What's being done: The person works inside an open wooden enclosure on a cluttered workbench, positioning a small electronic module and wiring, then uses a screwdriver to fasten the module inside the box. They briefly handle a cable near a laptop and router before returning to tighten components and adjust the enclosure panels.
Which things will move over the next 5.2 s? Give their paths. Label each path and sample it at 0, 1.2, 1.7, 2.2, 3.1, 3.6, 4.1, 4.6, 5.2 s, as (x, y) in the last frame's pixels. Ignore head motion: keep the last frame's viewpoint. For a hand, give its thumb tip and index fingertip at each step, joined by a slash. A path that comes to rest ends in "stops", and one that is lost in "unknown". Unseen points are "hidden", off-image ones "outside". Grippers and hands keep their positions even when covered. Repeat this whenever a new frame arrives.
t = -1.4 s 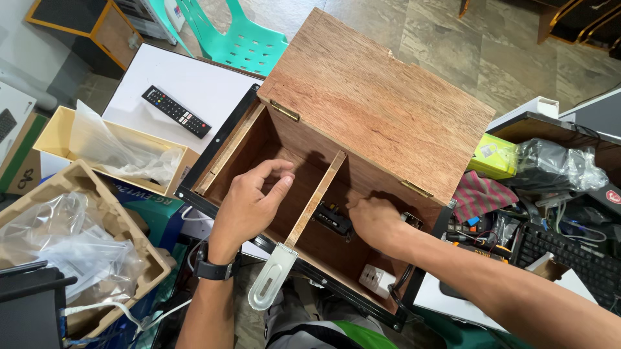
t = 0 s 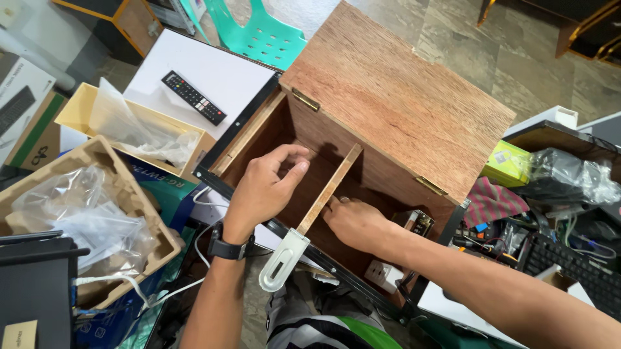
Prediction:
left hand: (304, 163)/(305, 151) (313, 169)/(313, 155) (317, 177)/(320, 162) (319, 187)/(324, 172) (325, 200)/(331, 185) stops
right hand: (339, 223)/(334, 214) (342, 217)/(340, 213) (344, 219)/(342, 210) (339, 226)/(337, 217) (337, 221)/(341, 216) (339, 223)/(343, 217) (345, 223)/(347, 219) (339, 217)/(340, 205) (335, 218)/(346, 226)

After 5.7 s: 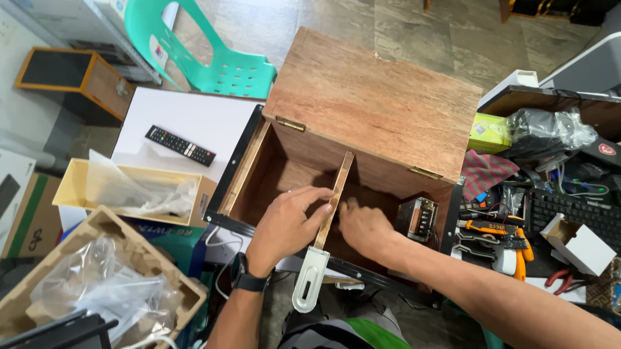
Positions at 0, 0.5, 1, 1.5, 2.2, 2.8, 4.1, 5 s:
right hand: (348, 223)/(351, 210) (372, 232)/(371, 224) (387, 244)/(391, 245) (385, 244)/(388, 242) (385, 242)/(387, 240) (384, 245)/(388, 244) (379, 240)/(370, 223) (373, 233)/(362, 220)

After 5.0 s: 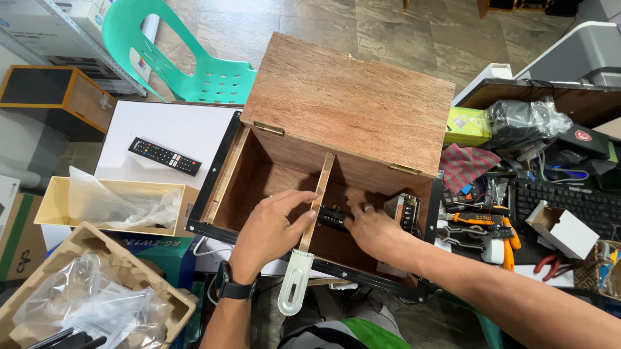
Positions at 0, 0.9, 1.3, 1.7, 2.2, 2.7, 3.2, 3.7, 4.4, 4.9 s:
right hand: (363, 232)/(352, 219) (360, 233)/(356, 224) (362, 233)/(360, 224) (363, 237)/(359, 228) (364, 236)/(359, 223) (359, 239)/(351, 228) (361, 243)/(356, 234) (362, 237)/(360, 230) (359, 238)/(357, 232) (364, 230)/(361, 227)

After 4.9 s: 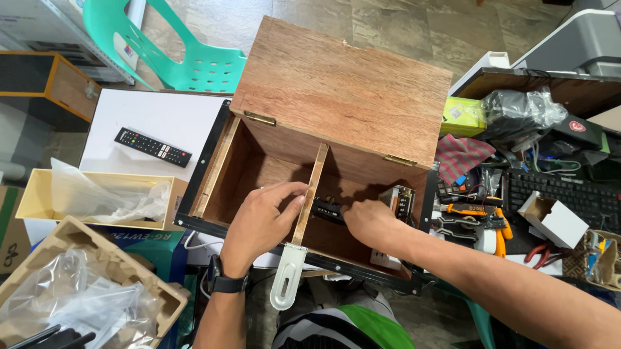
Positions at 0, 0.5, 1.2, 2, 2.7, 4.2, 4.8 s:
left hand: (303, 199)/(305, 185) (304, 200)/(306, 186) (300, 199)/(300, 186) (297, 210)/(297, 195) (302, 212)/(300, 197) (308, 209)/(308, 192) (301, 203)/(300, 183)
right hand: (358, 222)/(356, 218) (356, 228)/(345, 217) (375, 202)/(371, 193) (343, 198)/(336, 201) (343, 219)/(344, 220) (328, 211)/(334, 204) (463, 164)/(451, 169)

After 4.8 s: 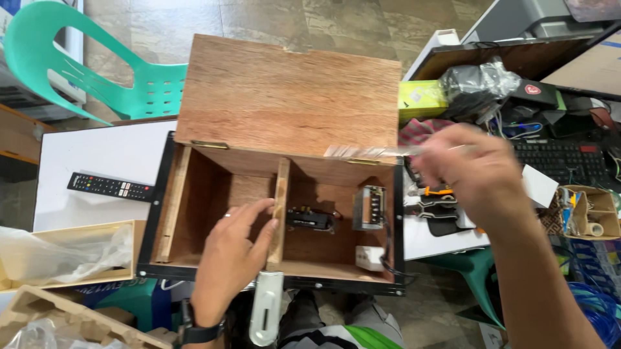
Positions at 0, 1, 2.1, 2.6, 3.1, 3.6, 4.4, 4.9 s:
slim silver metal screwdriver: (374, 151) (395, 223) (392, 222) (413, 234) stops
left hand: (275, 220)/(270, 199) (358, 250)/(358, 239) (316, 259)/(314, 249) (267, 257)/(267, 242) (234, 248)/(234, 233) (275, 245)/(271, 232) (286, 264)/(287, 257) (445, 295)/(449, 289)
right hand: (427, 152)/(416, 158) (400, 236)/(396, 227) (396, 217)/(399, 209) (400, 180)/(386, 183) (374, 218)/(374, 180) (445, 191)/(438, 185) (544, 159)/(543, 152) (451, 202)/(452, 189)

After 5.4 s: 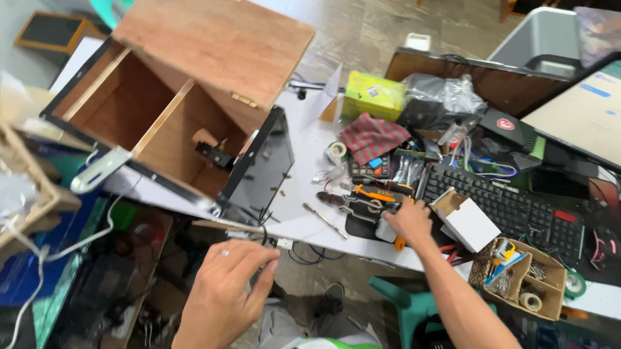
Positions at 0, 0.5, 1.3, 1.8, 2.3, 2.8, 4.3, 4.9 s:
small black circuit board with red wires: (392, 207) (405, 194) (63, 120) outside (100, 84) (142, 95) (174, 98) hidden
left hand: (274, 265)/(272, 255) (309, 236)/(307, 229) (205, 169)/(201, 136) (183, 141)/(187, 117) (220, 118)/(212, 101) (222, 135)/(228, 125) (103, 147)/(105, 133) (136, 136)/(144, 119)
right hand: (382, 213)/(405, 198) (441, 202)/(405, 164) (274, 155)/(255, 130) (250, 167)/(254, 166) (248, 129)/(240, 112) (259, 134)/(258, 129) (275, 135)/(283, 128) (278, 157)/(278, 157)

